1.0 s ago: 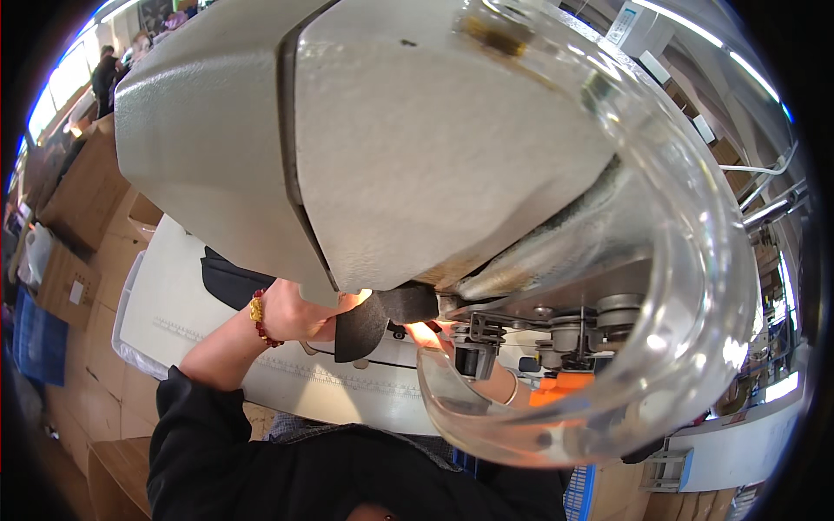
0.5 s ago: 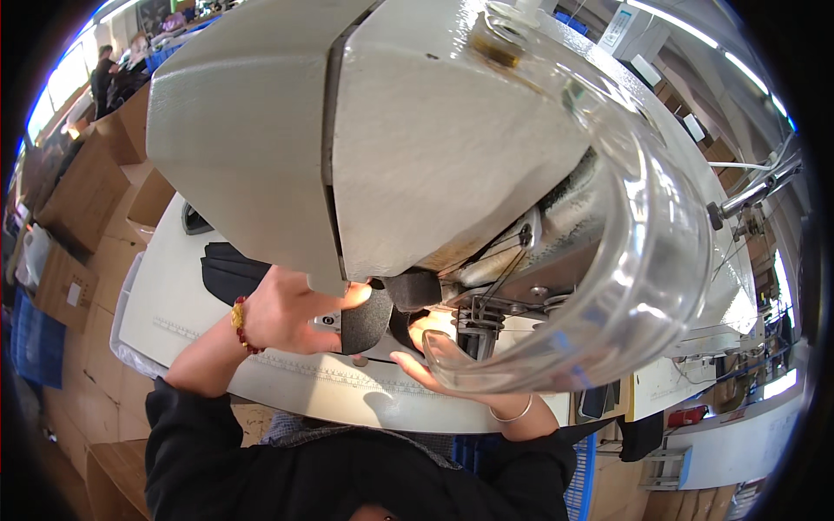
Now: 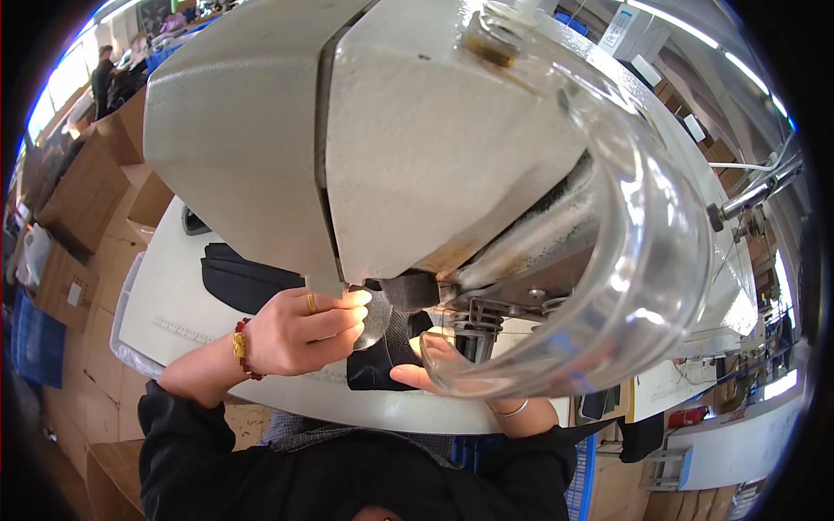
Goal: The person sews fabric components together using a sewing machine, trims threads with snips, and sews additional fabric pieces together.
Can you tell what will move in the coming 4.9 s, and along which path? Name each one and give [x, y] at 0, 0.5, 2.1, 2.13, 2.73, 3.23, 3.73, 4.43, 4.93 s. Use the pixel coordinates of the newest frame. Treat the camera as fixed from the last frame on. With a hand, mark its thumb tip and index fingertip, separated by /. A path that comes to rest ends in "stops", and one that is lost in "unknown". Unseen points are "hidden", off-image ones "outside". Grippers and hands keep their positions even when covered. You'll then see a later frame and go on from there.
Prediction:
black fabric shoe upper with attached panel: [386, 344] [384, 334] hidden hidden hidden [102, 170] [174, 179] [207, 185] [173, 200]
black fabric shoe upper: hidden hidden hidden hidden hidden hidden hidden [521, 464] [582, 434]
left hand: [344, 338]/[347, 335] [346, 307]/[355, 302] [361, 292]/[359, 280] [360, 291]/[359, 280] [340, 253]/[356, 234] [235, 231]/[229, 215] [230, 197]/[226, 182] [216, 206]/[218, 177] [292, 322]/[302, 293]
right hand: [396, 384]/[426, 360] [416, 344]/[408, 332] [439, 336]/[427, 314] [441, 337]/[429, 314] [443, 326]/[433, 311] [528, 347]/[512, 339] [560, 415]/[555, 404] [533, 474]/[548, 456] [620, 434]/[627, 427]

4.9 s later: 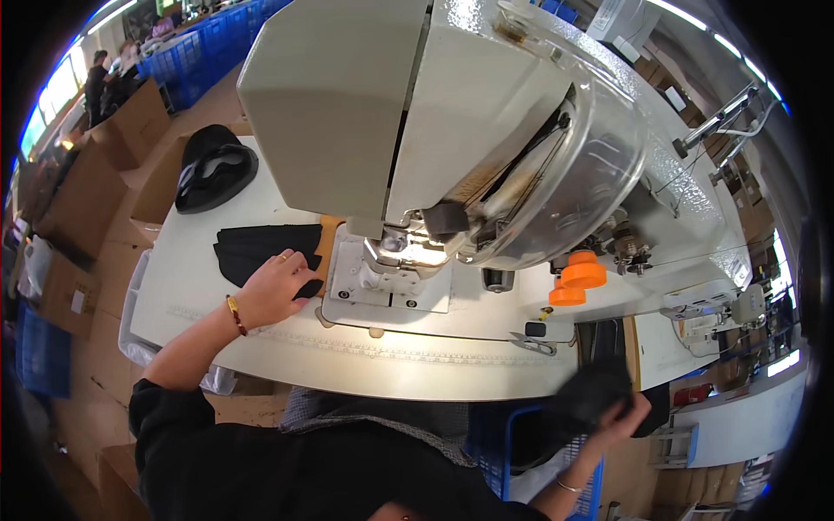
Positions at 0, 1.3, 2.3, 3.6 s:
black fabric shoe upper: [589, 399] [397, 307] [417, 299] [389, 305]
curved black fabric panel: [265, 260] [379, 263] stops
left hand: [305, 303]/[313, 273] [377, 303]/[385, 281] [388, 290]/[393, 259] [352, 331]/[382, 288]
right hand: [626, 397]/[632, 390] [417, 318]/[404, 307] [423, 318]/[412, 300] [420, 308]/[415, 281]

